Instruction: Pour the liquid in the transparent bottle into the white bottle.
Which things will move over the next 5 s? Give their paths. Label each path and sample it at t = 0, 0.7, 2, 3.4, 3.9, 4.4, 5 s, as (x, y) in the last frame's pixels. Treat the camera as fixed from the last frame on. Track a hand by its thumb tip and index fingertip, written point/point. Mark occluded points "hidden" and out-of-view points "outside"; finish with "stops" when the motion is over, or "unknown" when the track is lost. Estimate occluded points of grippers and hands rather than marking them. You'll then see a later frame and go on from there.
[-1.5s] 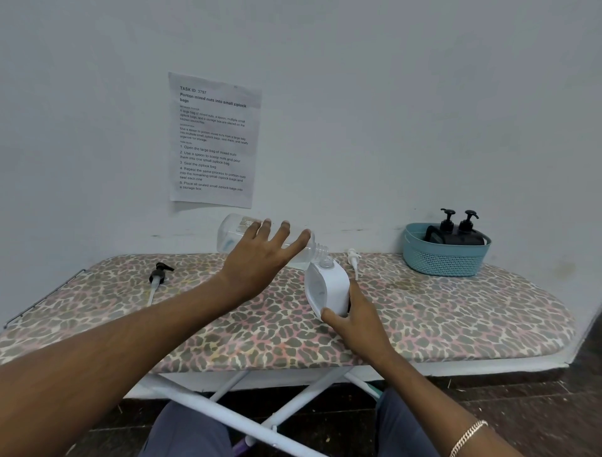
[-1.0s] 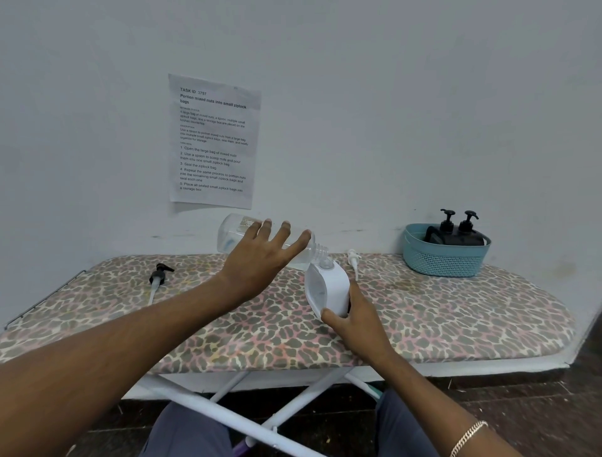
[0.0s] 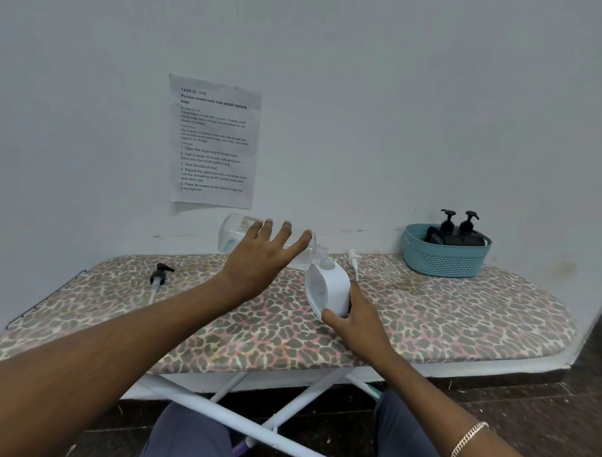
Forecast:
transparent plastic bottle: (270, 242) (270, 241) (271, 240) (272, 237) (273, 235) (274, 233) (276, 230)
left hand: (256, 254)/(300, 233) (256, 252)/(300, 232) (262, 249)/(301, 230) (262, 248)/(302, 230) (262, 246)/(305, 229) stops

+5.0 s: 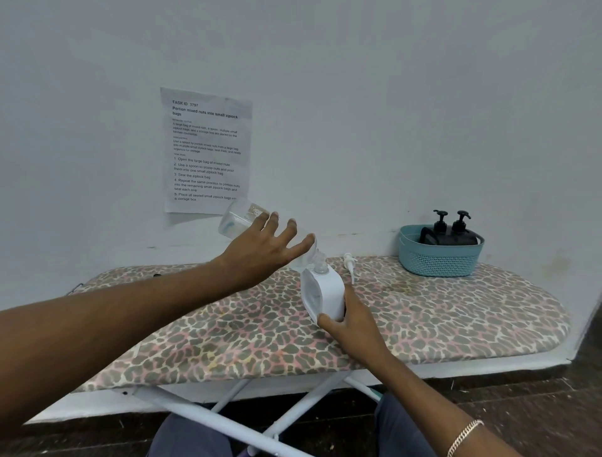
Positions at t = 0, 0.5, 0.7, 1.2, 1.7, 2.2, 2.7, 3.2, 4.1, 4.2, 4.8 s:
transparent plastic bottle: (269, 236) (274, 231) (275, 230) (280, 226) (285, 221) (294, 213) (285, 221) (266, 249) (238, 263) (232, 266) (233, 266)
left hand: (257, 249)/(301, 234) (266, 245)/(309, 231) (267, 244)/(311, 230) (272, 239)/(313, 229) (284, 232)/(321, 226) (291, 228)/(324, 223) (281, 231)/(315, 228) (262, 262)/(300, 235) (253, 255)/(226, 231) (248, 258)/(219, 238) (257, 265)/(218, 248)

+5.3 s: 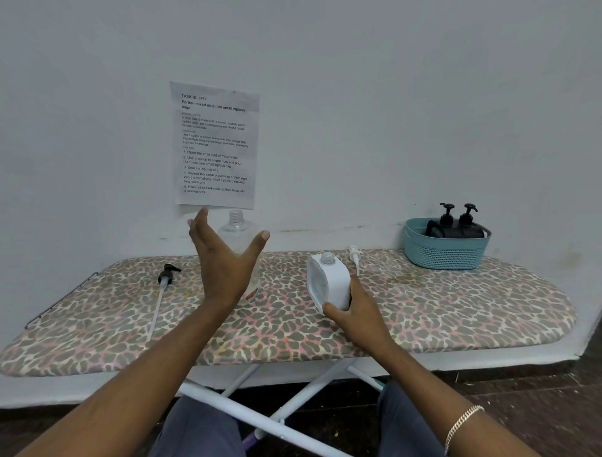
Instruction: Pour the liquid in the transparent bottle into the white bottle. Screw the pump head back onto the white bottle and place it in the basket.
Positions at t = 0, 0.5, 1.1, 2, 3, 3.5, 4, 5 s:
white square bottle: (329, 283) (329, 283) (320, 281) (316, 277) (318, 284) stops
white pump head: (356, 256) (356, 256) (356, 256) (356, 261) (322, 207) (319, 249) stops
left hand: (267, 233)/(209, 209) (314, 268)/(285, 233) (338, 292)/(313, 262) (320, 292)/(306, 266) (322, 288)/(305, 267) stops
right hand: (324, 305)/(338, 269) (322, 303)/(339, 268) (335, 308)/(330, 281) (344, 257)/(353, 250) (319, 209)/(320, 212) (316, 258)/(317, 257) (302, 262)/(326, 258) (319, 263)/(310, 248)

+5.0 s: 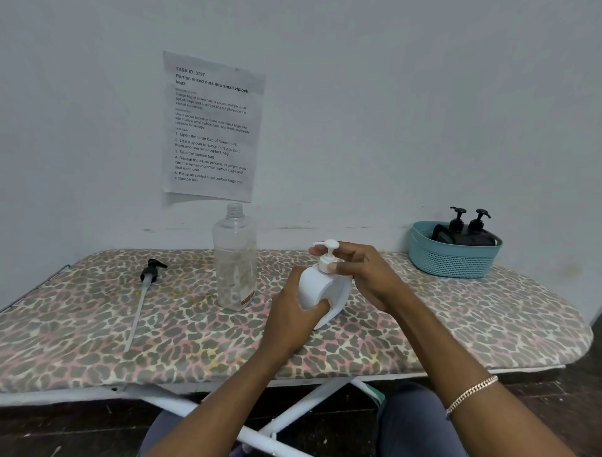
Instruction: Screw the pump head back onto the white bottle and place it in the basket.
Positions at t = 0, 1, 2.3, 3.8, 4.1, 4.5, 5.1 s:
white square bottle: (325, 294) (322, 294) (319, 293) (423, 206) (447, 194) (442, 214) (439, 227)
white pump head: (328, 256) (327, 254) (327, 254) (437, 174) (463, 163) (455, 188) (444, 210)
left hand: (329, 294)/(314, 268) (325, 295)/(315, 267) (329, 295)/(316, 269) (416, 198)/(405, 187) (432, 186)/(414, 180) (432, 207)/(420, 199) (426, 231)/(427, 217)
right hand: (327, 267)/(317, 251) (317, 266)/(321, 259) (319, 263)/(324, 250) (435, 202)/(442, 195) (454, 189)/(467, 186) (443, 209)/(462, 216) (430, 225)/(447, 233)

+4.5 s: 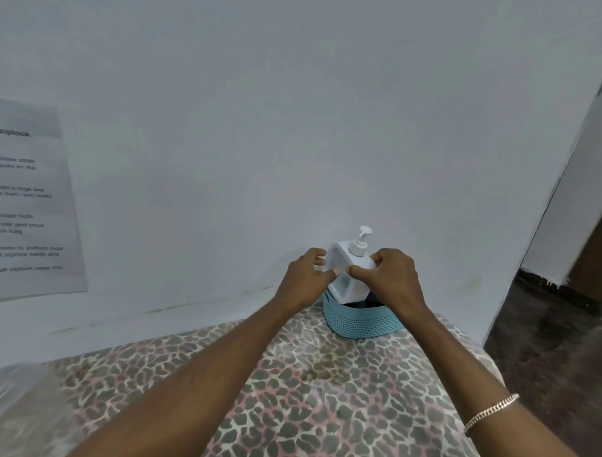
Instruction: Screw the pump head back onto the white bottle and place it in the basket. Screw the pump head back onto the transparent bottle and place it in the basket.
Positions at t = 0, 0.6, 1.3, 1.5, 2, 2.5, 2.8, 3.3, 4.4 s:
white square bottle: (350, 273) (349, 283) (345, 288) (345, 290) (345, 297) stops
white pump head: (360, 242) (352, 263) (349, 271) (349, 272) (345, 277) stops
left hand: (338, 267)/(325, 251) (336, 291)/(337, 269) (339, 299)/(332, 286) (335, 310)/(319, 280) (270, 363)/(255, 314) outside outside outside outside
right hand: (349, 271)/(371, 275) (339, 284)/(359, 290) (349, 290)/(357, 292) (343, 293)/(355, 297) (287, 342)/(302, 316) outside/(103, 423) outside outside outside

